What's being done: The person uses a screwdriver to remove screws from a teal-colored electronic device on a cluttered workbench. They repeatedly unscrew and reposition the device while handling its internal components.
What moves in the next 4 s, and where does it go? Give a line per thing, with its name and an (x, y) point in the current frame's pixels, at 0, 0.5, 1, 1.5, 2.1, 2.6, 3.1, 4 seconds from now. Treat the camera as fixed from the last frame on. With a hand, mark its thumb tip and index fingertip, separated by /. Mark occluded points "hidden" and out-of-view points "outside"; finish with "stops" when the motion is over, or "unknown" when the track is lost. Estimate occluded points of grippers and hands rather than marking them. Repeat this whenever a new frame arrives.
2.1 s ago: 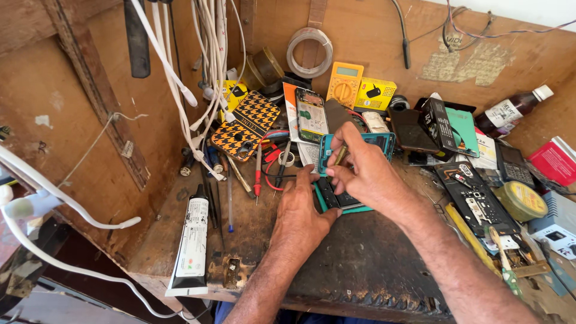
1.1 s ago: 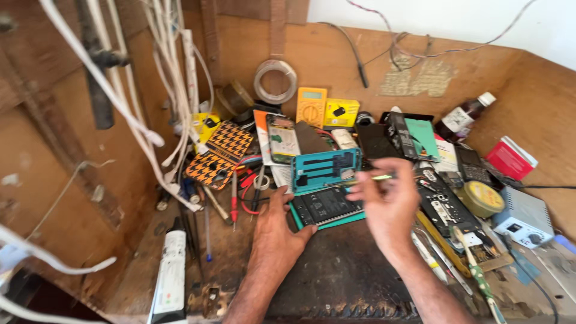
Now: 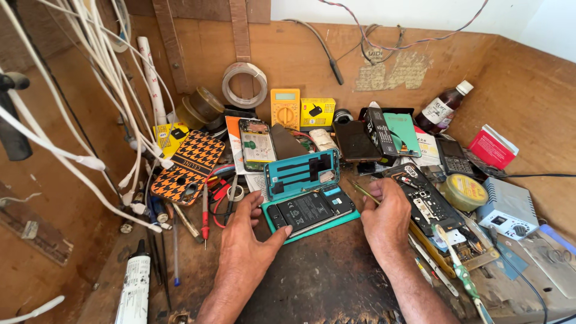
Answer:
gold precision screwdriver: (366, 193) (361, 192) (356, 191) (359, 192) (366, 182) (397, 178) (417, 169) (419, 171)
left hand: (288, 231)/(257, 192) (283, 206)/(258, 167) (271, 179)/(265, 155) (270, 178)/(266, 159) (295, 213)/(287, 187) (316, 230)/(301, 190) (309, 236)/(298, 195) (310, 236)/(294, 188)
right hand: (371, 198)/(374, 190) (368, 200)/(370, 189) (365, 196)/(370, 189) (365, 199)/(370, 193) (377, 195)/(379, 193) (403, 194)/(403, 188) (421, 180)/(410, 183) (401, 174)/(400, 178)

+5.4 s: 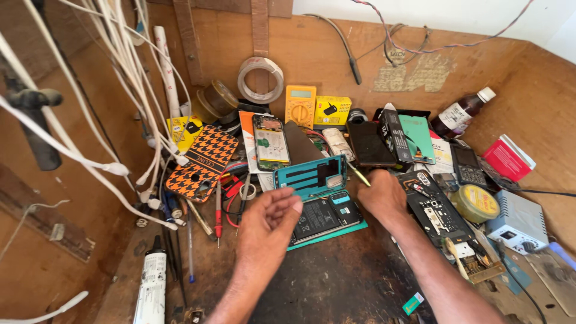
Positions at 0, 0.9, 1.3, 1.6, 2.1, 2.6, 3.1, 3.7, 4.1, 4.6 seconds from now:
gold precision screwdriver: (361, 176) (360, 205) (358, 208) (352, 200) (344, 207) (337, 206) (321, 196) (289, 201) (279, 201) (274, 202)
opened phone body with black battery: (326, 216) (326, 216) (326, 216) (326, 216) (326, 216) (326, 216) (326, 216) (286, 232) stops
left hand: (299, 208)/(293, 196) (336, 216)/(337, 212) (328, 212)/(327, 207) (323, 208)/(318, 208) (323, 208)/(311, 207) (322, 208)/(309, 206) (283, 224)/(270, 210) (283, 235)/(263, 215) stops
right hand: (360, 185)/(366, 184) (343, 221)/(341, 216) (341, 215)/(345, 215) (342, 212)/(342, 215) (336, 215)/(336, 213) (330, 215)/(336, 211) (317, 207)/(322, 204) (289, 208)/(293, 202) (285, 209)/(287, 202) (289, 208)/(290, 202)

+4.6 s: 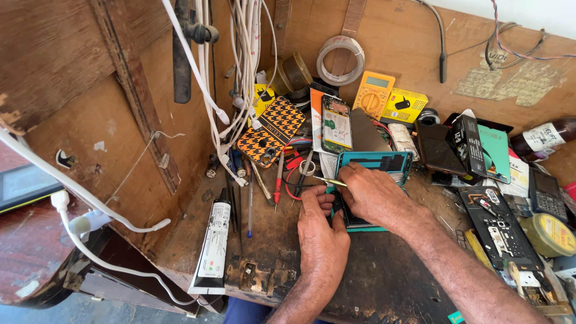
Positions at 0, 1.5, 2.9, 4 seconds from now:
gold precision screwdriver: (335, 182) (419, 165) (376, 167) (371, 170)
opened phone body with black battery: (351, 214) (377, 208) (362, 209) (359, 209)
left hand: (339, 215)/(325, 190) (319, 214)/(327, 193) (336, 215)/(326, 191) (336, 215)/(325, 191)
right hand: (349, 190)/(351, 185) (411, 170)/(415, 151) (368, 167)/(389, 143) (364, 169)/(383, 145)

